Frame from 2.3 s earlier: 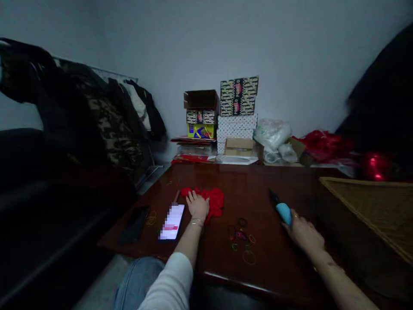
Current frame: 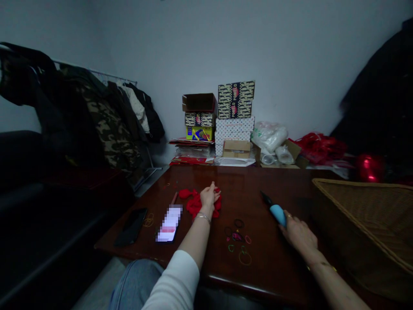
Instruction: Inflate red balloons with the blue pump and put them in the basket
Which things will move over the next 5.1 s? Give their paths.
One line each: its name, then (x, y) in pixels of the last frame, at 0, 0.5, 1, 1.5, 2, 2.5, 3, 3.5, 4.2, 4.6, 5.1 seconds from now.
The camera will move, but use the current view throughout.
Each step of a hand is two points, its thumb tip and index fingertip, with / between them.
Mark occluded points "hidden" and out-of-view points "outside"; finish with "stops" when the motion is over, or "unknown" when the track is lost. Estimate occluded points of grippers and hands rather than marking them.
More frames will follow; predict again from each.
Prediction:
blue hand pump: (277, 213) (255, 216) (255, 217) (253, 216) (252, 217) (251, 218) (248, 220) (247, 219) (239, 222) (242, 228) (252, 237)
red balloon: hidden hidden hidden (213, 196) (214, 196) (214, 196) (214, 195) (213, 196) (211, 196) (208, 195) (206, 192)
left hand: (214, 182)/(216, 188) (216, 187)/(216, 188) (223, 186)/(221, 190) (222, 187)/(227, 194) (221, 190)/(228, 190) (223, 191)/(227, 190) (220, 190)/(226, 191) (221, 191)/(226, 191) (218, 189)/(222, 196) (214, 188)/(217, 195) (211, 185)/(217, 190)
right hand: (283, 224)/(286, 212) (265, 229)/(259, 209) (265, 229)/(259, 210) (265, 229)/(258, 209) (262, 230)/(257, 210) (260, 231)/(256, 211) (258, 232)/(253, 211) (257, 232)/(252, 210) (248, 236)/(245, 213) (253, 247)/(246, 223) (264, 258)/(259, 231)

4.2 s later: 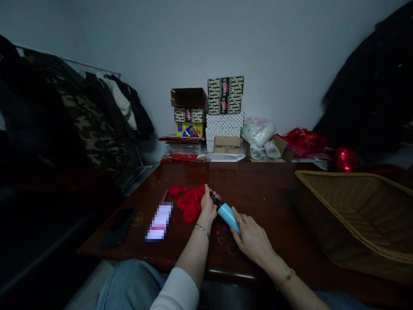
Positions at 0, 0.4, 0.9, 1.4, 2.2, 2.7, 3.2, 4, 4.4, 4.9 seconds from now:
blue hand pump: (227, 215) (229, 221) (239, 228) (230, 218) (227, 215) (238, 227) (238, 226) (233, 218) (235, 221) (243, 223)
red balloon: (201, 192) (197, 191) (195, 188) (196, 180) (199, 181) (194, 180) (194, 177) (200, 182) (197, 181) (195, 180)
left hand: (207, 184)/(211, 191) (203, 184)/(207, 191) (200, 181)/(206, 186) (204, 184)/(210, 190) (209, 185)/(211, 191) (204, 183)/(206, 187) (202, 179)/(205, 185) (209, 185)/(212, 191) (206, 182)/(208, 188) (204, 179)/(208, 185)
right hand: (235, 228)/(233, 207) (240, 238)/(234, 216) (250, 247)/(245, 223) (241, 232)/(236, 213) (235, 229)/(233, 210) (249, 243)/(245, 222) (250, 241)/(244, 221) (243, 231)/(237, 213) (247, 237)/(240, 216) (256, 237)/(248, 217)

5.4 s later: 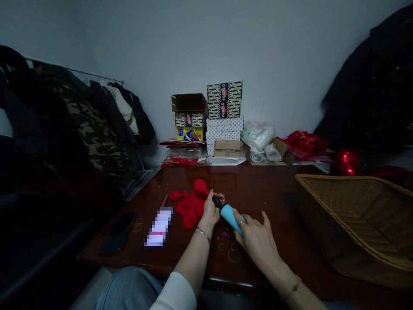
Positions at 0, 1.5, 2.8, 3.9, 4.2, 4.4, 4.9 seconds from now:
blue hand pump: (230, 216) (231, 219) (240, 230) (238, 235) (242, 232) (235, 226) (228, 219)
red balloon: (201, 187) (199, 185) (195, 184) (192, 189) (195, 182) (197, 184) (200, 187)
left hand: (212, 189)/(214, 195) (210, 186)/(213, 193) (206, 185)/(207, 190) (203, 187)/(203, 191) (206, 186)/(207, 191) (208, 188)/(209, 192) (213, 191)/(214, 196)
right hand: (240, 229)/(234, 211) (240, 233)/(236, 214) (254, 247)/(245, 225) (253, 254)/(244, 231) (254, 250)/(247, 229) (246, 241)/(240, 221) (237, 233)/(233, 215)

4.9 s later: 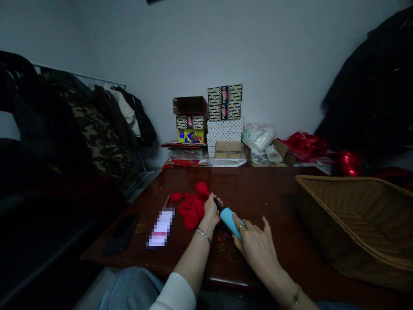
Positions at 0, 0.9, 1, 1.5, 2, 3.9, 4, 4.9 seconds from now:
blue hand pump: (229, 220) (244, 235) (241, 231) (229, 217) (234, 228) (238, 234) (242, 239) (231, 222)
red balloon: (202, 189) (194, 185) (196, 185) (203, 186) (196, 183) (195, 192) (195, 185) (203, 193)
left hand: (214, 193)/(215, 197) (205, 186)/(206, 191) (206, 185)/(207, 191) (214, 190)/(216, 195) (207, 190)/(207, 195) (207, 191)/(207, 195) (206, 190)/(206, 195) (216, 195)/(217, 200)
right hand: (239, 234)/(234, 215) (258, 253)/(250, 230) (254, 248)/(246, 226) (238, 230)/(234, 213) (246, 245)/(239, 224) (251, 252)/(244, 230) (255, 257)/(247, 234) (240, 235)/(236, 217)

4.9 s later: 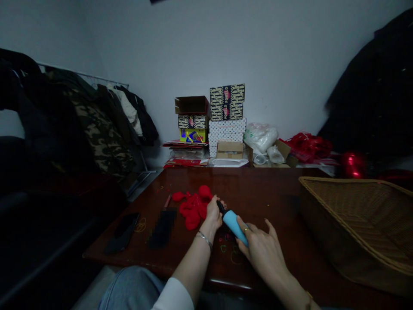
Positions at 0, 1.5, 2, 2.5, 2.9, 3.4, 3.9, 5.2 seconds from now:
blue hand pump: (233, 223) (233, 224) (244, 238) (247, 240) (235, 227) (234, 230) (249, 248) (242, 241)
red balloon: (205, 193) (206, 198) (196, 187) (193, 188) (201, 188) (198, 189) (194, 188) (199, 190)
left hand: (218, 196)/(219, 200) (216, 194)/(216, 198) (209, 191)/(209, 195) (207, 191)/(207, 195) (215, 195)/(215, 198) (212, 194)/(212, 198) (207, 191)/(206, 195) (212, 195)/(211, 198)
right hand: (243, 237)/(238, 219) (243, 236)/(237, 218) (258, 258)/(251, 232) (259, 259)/(253, 235) (246, 241)/(240, 221) (245, 246)/(239, 225) (262, 273)/(255, 244) (253, 260)/(248, 235)

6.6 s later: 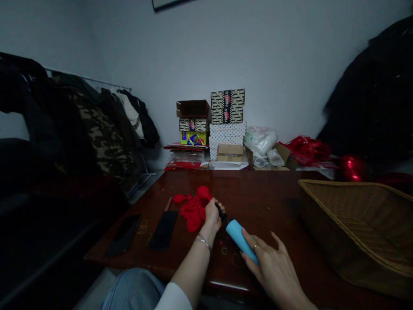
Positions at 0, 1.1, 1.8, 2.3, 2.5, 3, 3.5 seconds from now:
blue hand pump: (238, 235) (237, 232) (247, 248) (245, 246) (241, 239) (234, 232) (248, 253)
red balloon: (203, 193) (204, 192) (196, 189) (196, 190) (202, 192) (205, 192) (194, 190)
left hand: (217, 199)/(216, 202) (218, 199)/(217, 202) (209, 196)/(208, 198) (210, 195)/(209, 198) (215, 199)/(214, 201) (218, 199)/(217, 203) (208, 196)/(206, 199)
right hand: (248, 252)/(242, 231) (248, 248)/(243, 228) (258, 272)/(252, 243) (257, 268)/(251, 242) (251, 257)/(245, 234) (244, 248)/(239, 228) (260, 278)/(254, 249)

